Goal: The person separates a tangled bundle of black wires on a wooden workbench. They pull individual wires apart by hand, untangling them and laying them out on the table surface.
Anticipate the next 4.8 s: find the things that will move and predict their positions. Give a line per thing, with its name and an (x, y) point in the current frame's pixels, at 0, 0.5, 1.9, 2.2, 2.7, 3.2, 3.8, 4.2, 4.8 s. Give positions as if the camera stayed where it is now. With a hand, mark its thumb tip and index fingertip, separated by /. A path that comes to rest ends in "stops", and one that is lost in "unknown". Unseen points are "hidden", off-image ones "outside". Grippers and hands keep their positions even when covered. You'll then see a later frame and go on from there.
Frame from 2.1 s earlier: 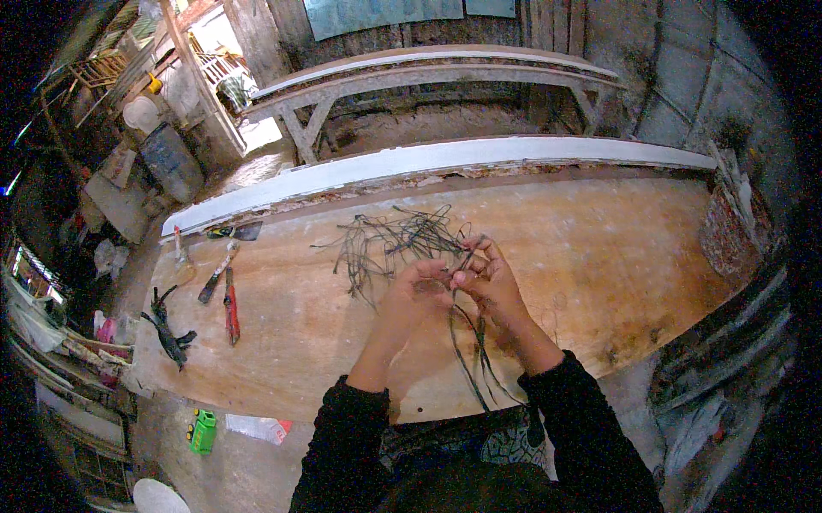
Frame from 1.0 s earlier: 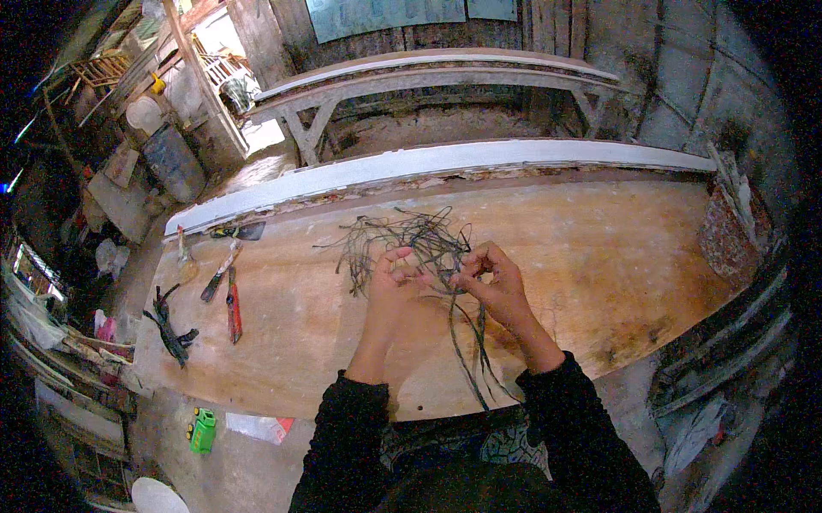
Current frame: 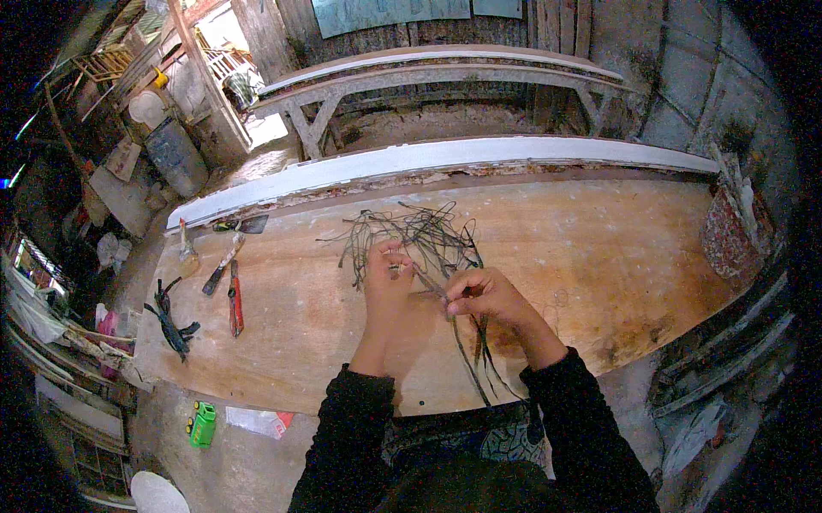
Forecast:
black wire strand: (426, 278) (464, 278) (473, 276) (434, 271) (437, 272) (472, 276) (416, 279) (430, 284) (465, 271)
left hand: (412, 266)/(396, 244) (452, 316)/(445, 293) (463, 304)/(456, 300) (407, 263)/(402, 262) (427, 273)/(424, 270) (471, 309)/(461, 308) (401, 261)/(399, 261) (419, 269)/(419, 266) (458, 292)/(457, 290)
right hand: (450, 312)/(449, 303) (477, 257)/(481, 250) (482, 250)/(484, 240) (459, 284)/(457, 279) (453, 288)/(458, 285) (476, 247)/(476, 241) (441, 316)/(437, 312) (440, 318)/(443, 313) (468, 261)/(477, 262)

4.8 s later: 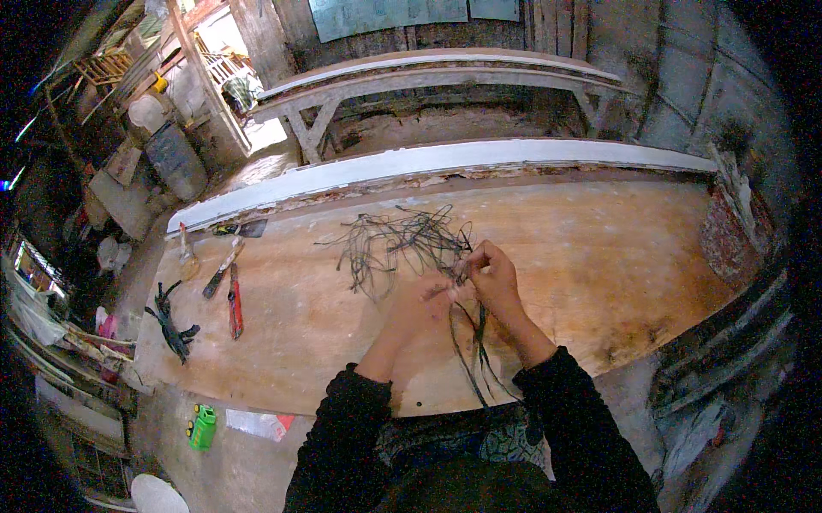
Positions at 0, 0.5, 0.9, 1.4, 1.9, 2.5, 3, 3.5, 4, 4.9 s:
black wire strand: (460, 273) (461, 273) (422, 275) (432, 281) (464, 277) (385, 276) (384, 280) hidden hidden hidden
black wire strand: (459, 351) (459, 351) (459, 351) (459, 351) (459, 351) (459, 351) (459, 351) (467, 343) (460, 332) (406, 247)
left hand: (452, 294)/(452, 293) (455, 297)/(449, 302) (403, 264)/(400, 262) (424, 277)/(423, 272) (465, 307)/(460, 308) (381, 255)/(383, 257) (370, 254)/(369, 255) (423, 272)/(422, 259) (410, 270)/(405, 255) (337, 246)/(336, 238)
right hand: (463, 263)/(471, 264) (475, 250)/(474, 245) (444, 295)/(443, 292) (446, 288)/(453, 283) (468, 252)/(469, 249) (439, 296)/(442, 291) (448, 300)/(456, 290) (455, 290)/(462, 285) (445, 276)/(446, 268) (455, 267)/(458, 272)

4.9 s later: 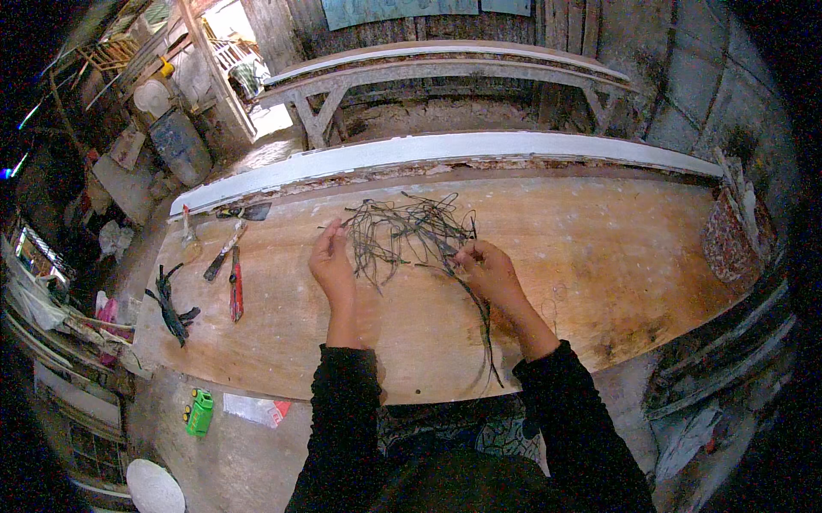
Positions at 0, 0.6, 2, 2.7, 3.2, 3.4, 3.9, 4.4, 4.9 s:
black wire strand: (411, 232) (438, 226) (431, 257) (442, 251) (434, 264) (435, 266) (430, 259) (419, 263) (429, 265)
left hand: (341, 230)/(340, 221) (371, 242)/(369, 236) (445, 271)/(444, 268) (448, 272)/(450, 268) (429, 260)/(430, 256) stops
right hand: (459, 255)/(462, 260) (518, 228)/(507, 221) (448, 265)/(453, 263) (449, 264)/(455, 263) (441, 281)/(436, 266) (446, 275)/(444, 264) (446, 269)/(444, 270) (441, 276)/(442, 267) (442, 285)/(436, 272)

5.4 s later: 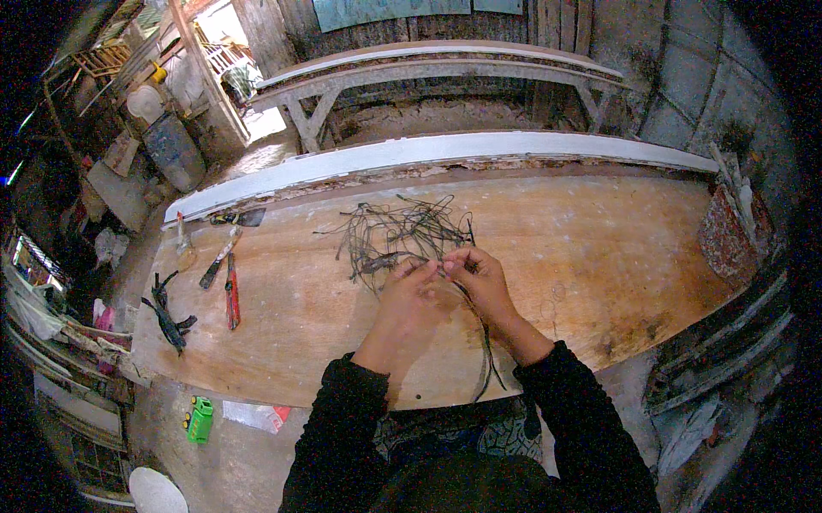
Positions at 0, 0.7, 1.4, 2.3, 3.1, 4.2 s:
black wire strand: (411, 258) (433, 253) (439, 255) (435, 270) (455, 256) (448, 262)
left hand: (430, 263)/(429, 264) (436, 265)/(431, 266) (438, 266)/(433, 265) (438, 269)/(442, 266) (440, 273)/(428, 255) (445, 280)/(429, 249)
right hand: (447, 265)/(448, 262) (448, 261)/(447, 267) (450, 270)/(446, 264) (447, 290)/(440, 284) (449, 270)/(450, 269) (456, 260)/(455, 263)

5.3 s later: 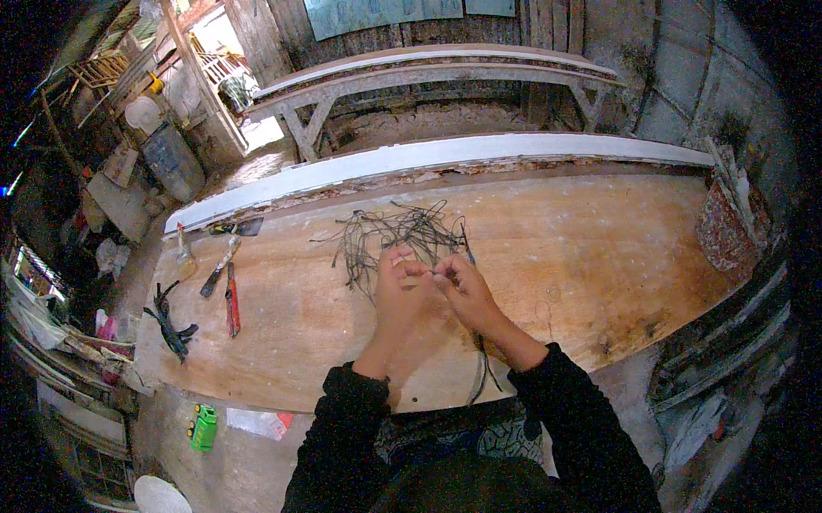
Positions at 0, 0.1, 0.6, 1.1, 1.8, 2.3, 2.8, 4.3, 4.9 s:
black wire strand: (434, 271) (434, 271) (436, 266) (436, 266) (437, 265) (433, 274) (436, 265) (443, 260) (440, 253)
left hand: (430, 277)/(409, 252) (430, 275)/(412, 252) (429, 269)/(428, 265) (428, 272)/(428, 267) (434, 275)/(429, 271) (428, 275)/(429, 277) (405, 263)/(411, 258) (432, 275)/(430, 269) (417, 266)/(416, 272)
right hand: (435, 277)/(439, 275) (434, 277)/(436, 276) (440, 273)/(436, 272) (441, 270)/(441, 269) (443, 269)/(444, 267) (438, 280)/(442, 273) (455, 266)/(465, 260) (461, 250)/(453, 237) (470, 247)/(465, 240)

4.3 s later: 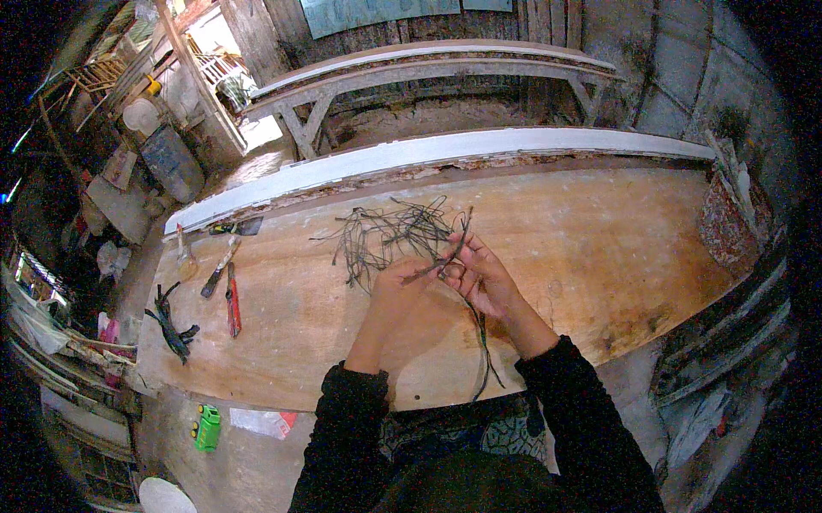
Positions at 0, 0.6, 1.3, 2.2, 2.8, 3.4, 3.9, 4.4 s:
black wire strand: (444, 260) (441, 253) (433, 267) (398, 278) (465, 268) (413, 264) (415, 277) (463, 269)
left hand: (434, 275)/(432, 269) (419, 266)/(417, 273) (422, 269)/(415, 271) (385, 247)/(381, 253) (439, 288)/(435, 284) (384, 250)/(381, 251) (397, 256)/(394, 253) (452, 305)/(445, 300)
right hand: (463, 250)/(455, 237) (472, 247)/(467, 240) (451, 264)/(454, 251) (426, 315)/(420, 311) (472, 242)/(478, 240) (444, 277)/(446, 273) (433, 305)/(435, 298) (476, 242)/(473, 232)

